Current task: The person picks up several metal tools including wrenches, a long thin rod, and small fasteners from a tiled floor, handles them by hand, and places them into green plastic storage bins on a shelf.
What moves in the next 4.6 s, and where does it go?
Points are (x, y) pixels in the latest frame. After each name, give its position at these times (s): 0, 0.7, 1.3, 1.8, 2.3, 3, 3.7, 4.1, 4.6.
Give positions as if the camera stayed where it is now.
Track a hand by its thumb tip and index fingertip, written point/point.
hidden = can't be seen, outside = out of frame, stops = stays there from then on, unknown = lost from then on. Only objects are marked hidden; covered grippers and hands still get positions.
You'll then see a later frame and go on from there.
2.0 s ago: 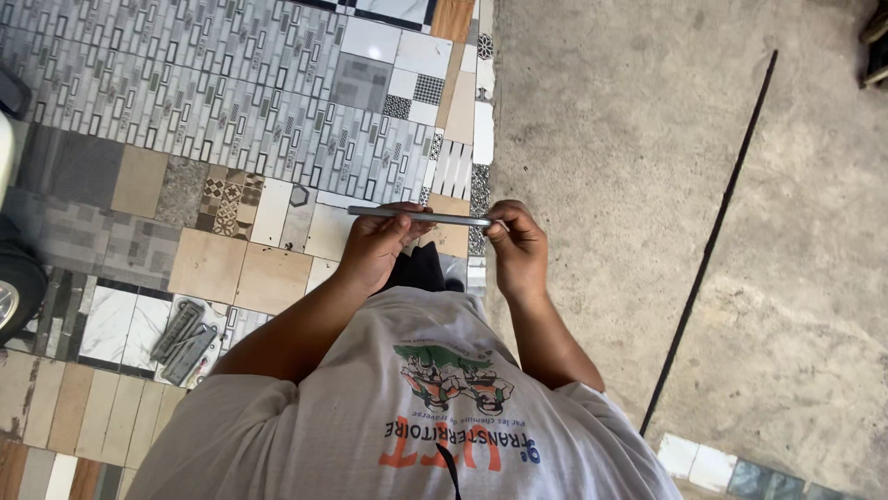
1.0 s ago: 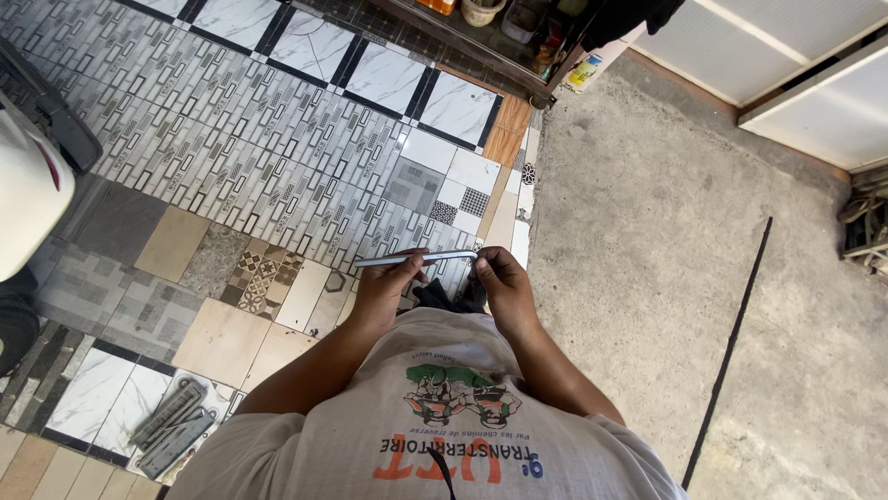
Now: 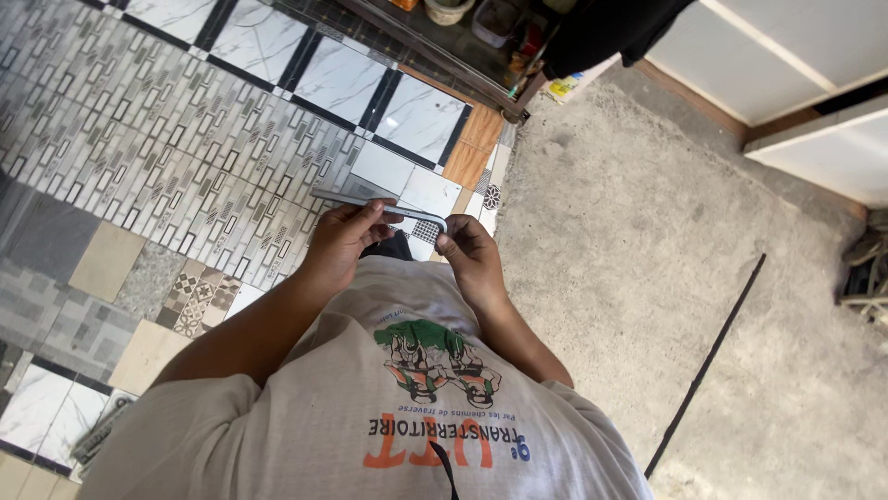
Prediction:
large silver hex key: (383, 208) (492, 9) outside outside outside outside outside outside outside
left hand: (374, 203)/(388, 202) (455, 76)/(458, 62) outside outside outside outside outside outside outside
right hand: (441, 235)/(442, 230) (526, 116)/(533, 114) outside outside outside outside outside outside outside

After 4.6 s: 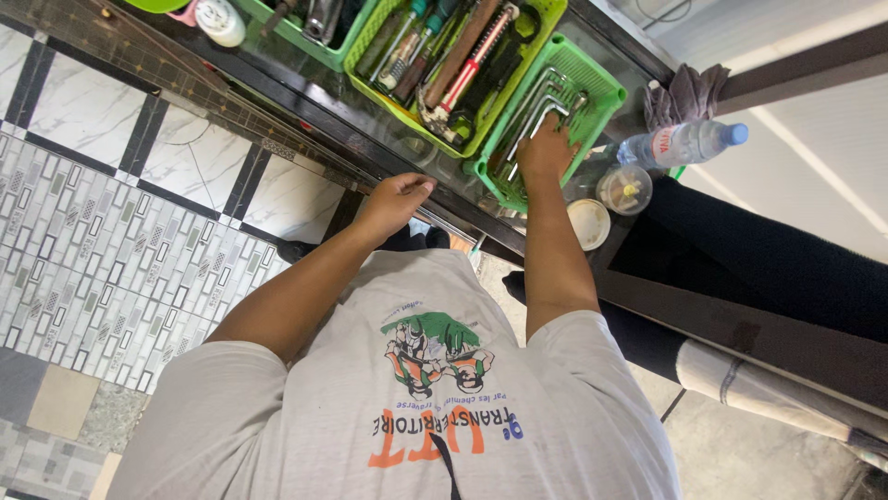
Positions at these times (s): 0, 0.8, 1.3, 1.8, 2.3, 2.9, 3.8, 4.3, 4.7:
large silver hex key: (529, 131) (375, 137) hidden hidden hidden hidden hidden hidden hidden
left hand: (429, 188)/(435, 184) (54, 192)/(68, 180) outside outside outside outside outside outside outside
right hand: (530, 141)/(551, 117) (175, 138)/(145, 100) outside outside outside outside outside outside outside

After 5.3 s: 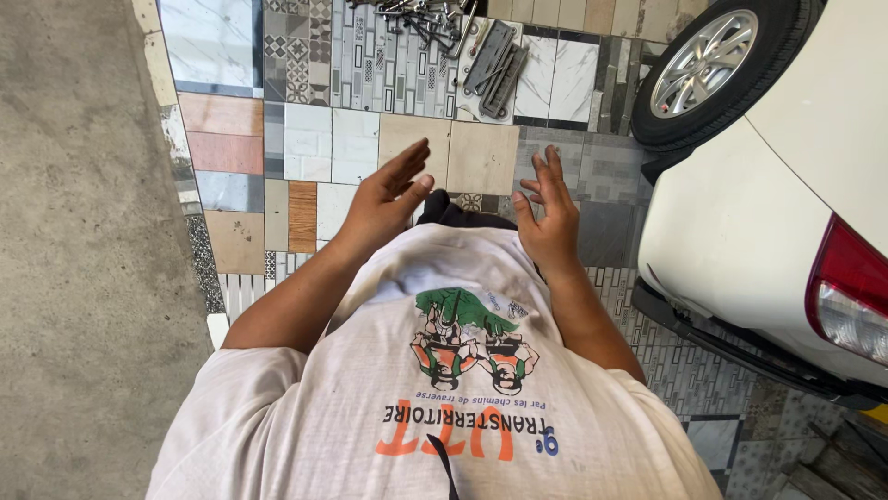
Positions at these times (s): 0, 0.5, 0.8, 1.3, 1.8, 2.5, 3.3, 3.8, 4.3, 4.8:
thin L-shaped metal wrench: hidden hidden hidden hidden hidden (398, 35) outside outside outside outside
left hand: (431, 182)/(426, 141) (380, 79)/(353, 33) outside outside outside (380, 34)/(384, 33) outside outside outside outside
right hand: (517, 192)/(538, 154) (520, 83)/(545, 31) outside outside outside (411, 2)/outside outside outside outside outside

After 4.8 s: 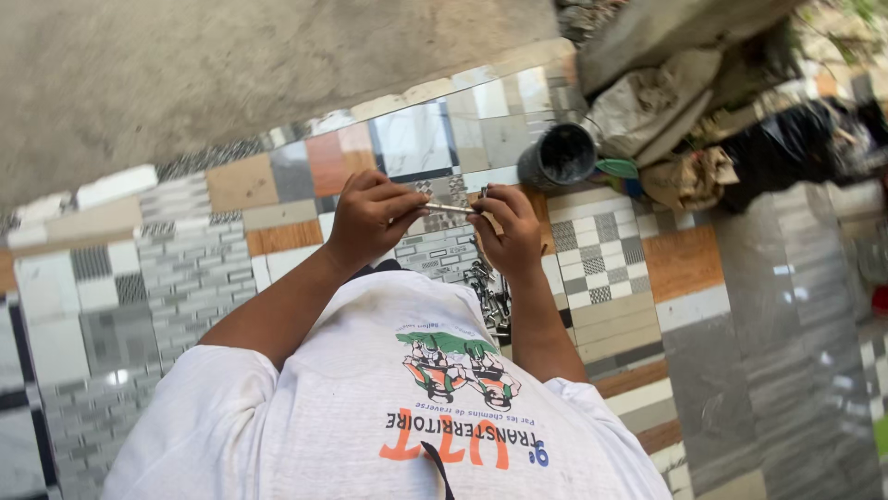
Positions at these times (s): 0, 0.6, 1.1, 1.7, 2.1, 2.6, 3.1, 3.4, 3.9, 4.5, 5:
thin L-shaped metal wrench: (447, 208) (329, 289) (104, 404) outside outside outside outside outside outside outside outside
left hand: (427, 215)/(424, 201) (311, 308)/(296, 300) (80, 437)/(50, 441) outside outside outside outside outside outside outside outside
right hand: (467, 215)/(477, 204) (357, 276)/(356, 263) (150, 373)/(137, 365) outside outside outside outside outside outside outside outside

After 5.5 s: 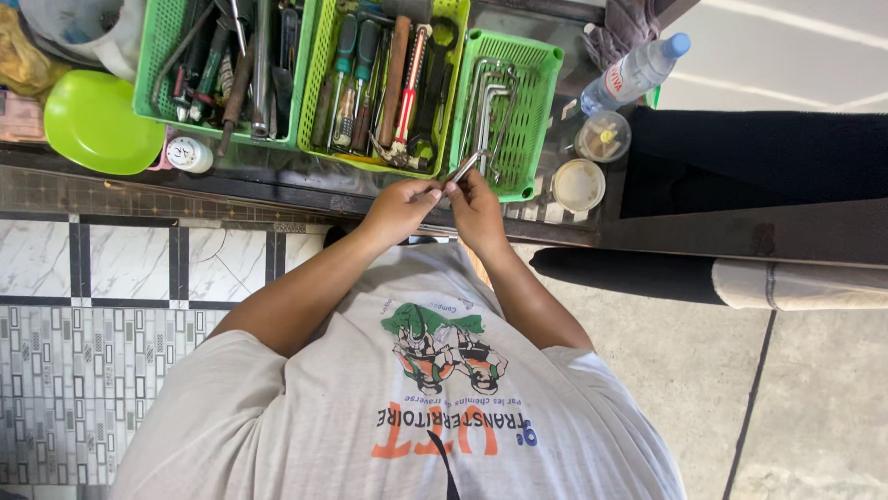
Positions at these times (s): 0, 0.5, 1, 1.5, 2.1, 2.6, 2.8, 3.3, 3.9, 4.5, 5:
thin L-shaped metal wrench: (462, 169) (489, 139) (502, 128) hidden hidden hidden hidden hidden hidden hidden hidden
left hand: (439, 197)/(442, 191) (478, 170)/(478, 168) (475, 162)/(473, 144) (464, 156)/(461, 137) (320, 150)/(317, 131) (146, 218)/(122, 170) (68, 253)/(66, 214) (4, 417)/(4, 398) outside outside outside
right hand: (448, 186)/(448, 184) (485, 145)/(488, 147) (492, 131)/(519, 108) (478, 134)/(501, 104) (325, 163)/(310, 121) (159, 194)/(123, 172) (88, 228)/(42, 211) outside outside outside outside

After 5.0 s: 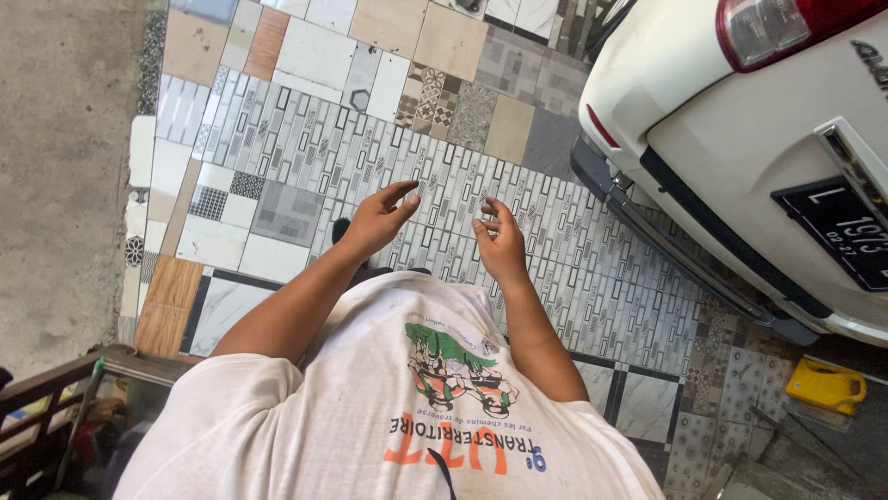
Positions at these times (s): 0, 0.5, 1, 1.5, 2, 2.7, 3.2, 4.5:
left hand: (417, 201)/(417, 184) (368, 99)/(370, 87) (342, 27)/(342, 21) outside outside outside outside outside
right hand: (475, 222)/(489, 197) (429, 121)/(444, 93) (431, 47)/(442, 25) outside outside outside outside outside

